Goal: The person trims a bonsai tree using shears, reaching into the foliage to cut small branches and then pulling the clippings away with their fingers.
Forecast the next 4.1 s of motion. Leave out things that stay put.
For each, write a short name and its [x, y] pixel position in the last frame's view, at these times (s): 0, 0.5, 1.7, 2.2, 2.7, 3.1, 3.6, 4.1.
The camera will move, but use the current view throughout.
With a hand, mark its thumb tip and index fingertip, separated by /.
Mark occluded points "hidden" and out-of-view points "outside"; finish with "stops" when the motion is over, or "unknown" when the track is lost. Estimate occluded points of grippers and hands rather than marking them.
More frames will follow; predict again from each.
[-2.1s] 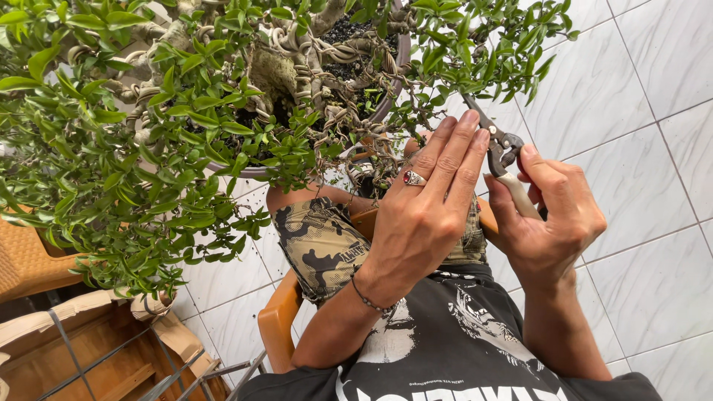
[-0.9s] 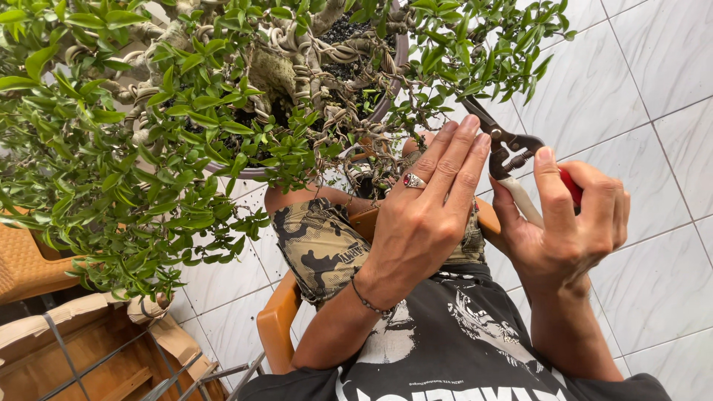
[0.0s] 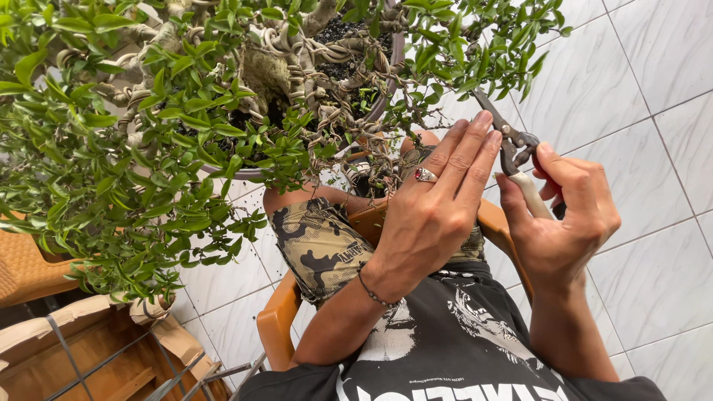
pruning shears with red and white handles: [516, 148] [514, 149] [507, 146] [504, 154] [495, 154] [488, 159] [487, 159] [479, 170]
left hand: [477, 169]/[497, 131] [475, 169]/[498, 132] [474, 164]/[488, 129] [465, 166]/[491, 129] [463, 164]/[483, 126] [467, 164]/[483, 128] [469, 165]/[483, 128] [454, 172]/[473, 139]
right hand: [504, 171]/[542, 153] [506, 172]/[540, 156] [498, 169]/[532, 151] [501, 172]/[511, 152] [491, 170]/[502, 152] [495, 174]/[490, 164] [490, 174]/[487, 173] [493, 184]/[475, 187]

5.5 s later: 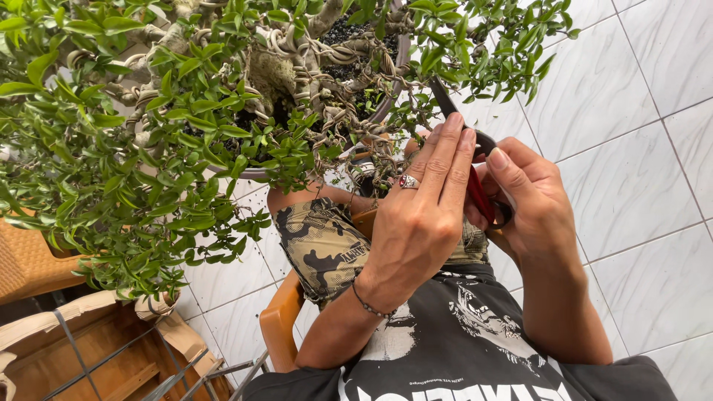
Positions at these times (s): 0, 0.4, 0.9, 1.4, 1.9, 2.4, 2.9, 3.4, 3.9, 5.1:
pruning shears with red and white handles: [480, 148] [477, 152] [479, 150] [483, 148] [483, 145] [480, 159] [476, 155] [472, 153] [459, 159] [449, 152]
left hand: [458, 171]/[467, 132] [457, 175]/[463, 137] [463, 175]/[466, 135] [460, 175]/[467, 135] [454, 171]/[465, 131] [460, 179]/[470, 141] [461, 174]/[464, 138] [454, 184]/[464, 145] [392, 267]/[405, 258] [331, 253]/[323, 232]
right hand: [493, 153]/[501, 183] [488, 158]/[490, 183] [490, 153]/[495, 181] [478, 173]/[499, 149] [473, 171]/[497, 148] [489, 168]/[488, 188] [484, 162]/[483, 186] [480, 161]/[475, 182] [485, 167]/[456, 175] [471, 161]/[446, 179]

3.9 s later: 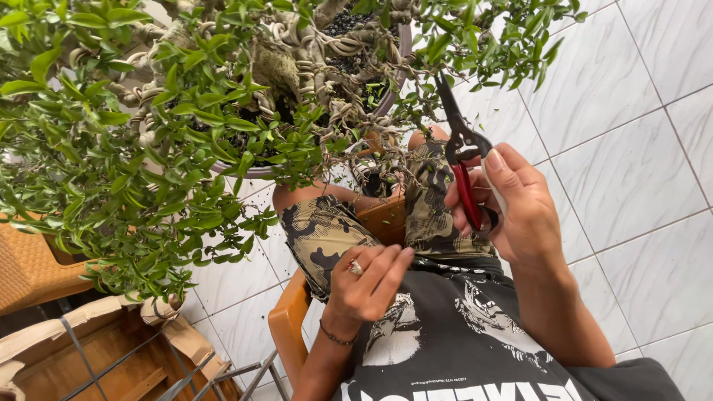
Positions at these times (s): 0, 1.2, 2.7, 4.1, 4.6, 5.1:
pruning shears with red and white handles: [467, 148] [457, 141] [574, 122] [541, 107] [553, 110] [547, 103]
left hand: [402, 259]/[415, 251] [337, 250]/[328, 229] [338, 251]/[329, 230] [341, 245]/[333, 226] stops
right hand: [494, 155]/[464, 164] [480, 149]/[454, 169] [569, 146]/[587, 108] [528, 140]/[573, 97] [546, 135]/[578, 101] [539, 131]/[573, 90]

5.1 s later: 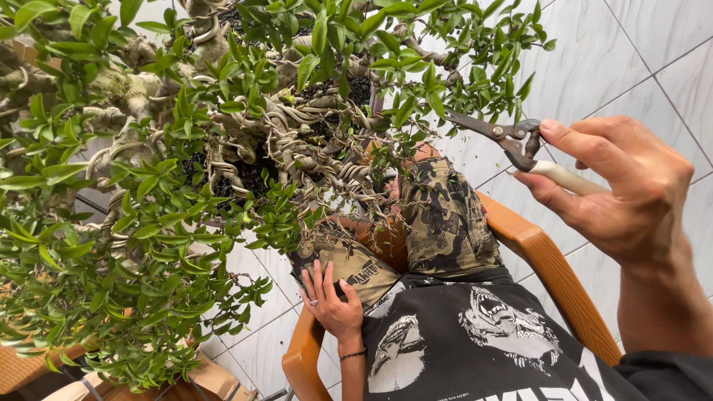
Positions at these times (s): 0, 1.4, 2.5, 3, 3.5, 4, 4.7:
pruning shears with red and white handles: [522, 144] [506, 154] [523, 145] [522, 132] [522, 128] [515, 144] [498, 153]
left hand: [340, 282]/[330, 264] [341, 282]/[331, 263] [461, 170]/[425, 138] [452, 133]/[434, 115] [443, 131]/[441, 132] [460, 152]/[439, 116] [465, 157]/[440, 114]
right hand: [519, 172]/[548, 130] [502, 178]/[524, 152] [527, 165]/[534, 133] [529, 155]/[533, 119] [529, 151]/[539, 117] [520, 163]/[520, 137] [502, 165]/[497, 146]

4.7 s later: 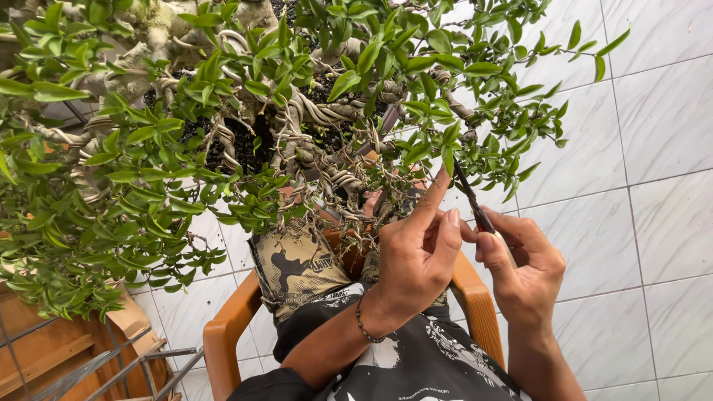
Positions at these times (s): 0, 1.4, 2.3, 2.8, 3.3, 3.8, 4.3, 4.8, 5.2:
pruning shears with red and white handles: [483, 221] [506, 205] [511, 203] [497, 191] [512, 207] [499, 203] [505, 188] [507, 176] [514, 179]
left hand: [455, 218]/[449, 171] [463, 221]/[454, 166] [457, 229]/[457, 183] [454, 227]/[444, 179] [467, 239]/[462, 197] [459, 235]/[446, 191] [467, 236]/[449, 188] [469, 236]/[446, 189] [471, 233]/[454, 185]
right hand: [483, 234]/[484, 213] [505, 226]/[522, 197] [503, 224]/[539, 197] [493, 216]/[524, 186] [511, 235]/[535, 201] [498, 228]/[515, 197] [509, 218]/[525, 174] [522, 210]/[527, 153] [524, 213]/[544, 156]

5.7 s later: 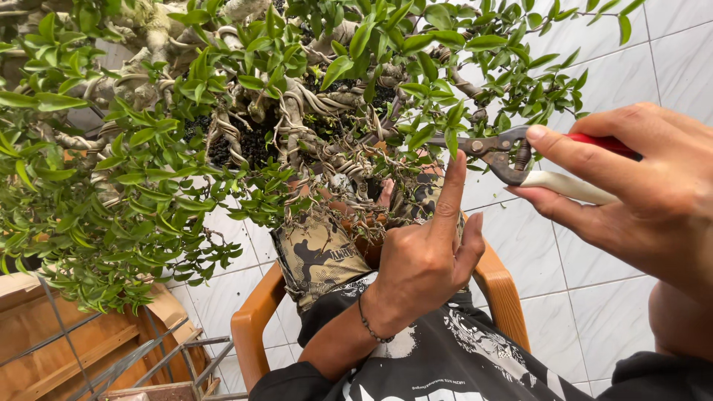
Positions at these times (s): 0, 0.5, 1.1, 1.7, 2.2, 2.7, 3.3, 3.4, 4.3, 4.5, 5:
pruning shears with red and white handles: [511, 155] [506, 157] [503, 153] [515, 239] [456, 234] [440, 222] [435, 236] [435, 233] [456, 221] stops
left hand: [482, 218]/[456, 170] [482, 218]/[454, 170] [478, 219]/[456, 169] [400, 276]/[392, 260] [379, 179]/[395, 168] [379, 154]/[369, 163] [378, 146]/[367, 162] [378, 140]/[370, 149] [375, 137]/[372, 139] [372, 156]/[373, 151] [380, 144]/[384, 167]
right hand: [516, 181]/[534, 135] [512, 185]/[531, 139] [512, 187]/[527, 129] [511, 262]/[520, 229] [452, 247]/[461, 225] [438, 238]/[441, 230] [433, 250]/[434, 232] [433, 248]/[434, 231] [464, 243]/[456, 246] [465, 240]/[456, 245] [459, 235]/[460, 252]

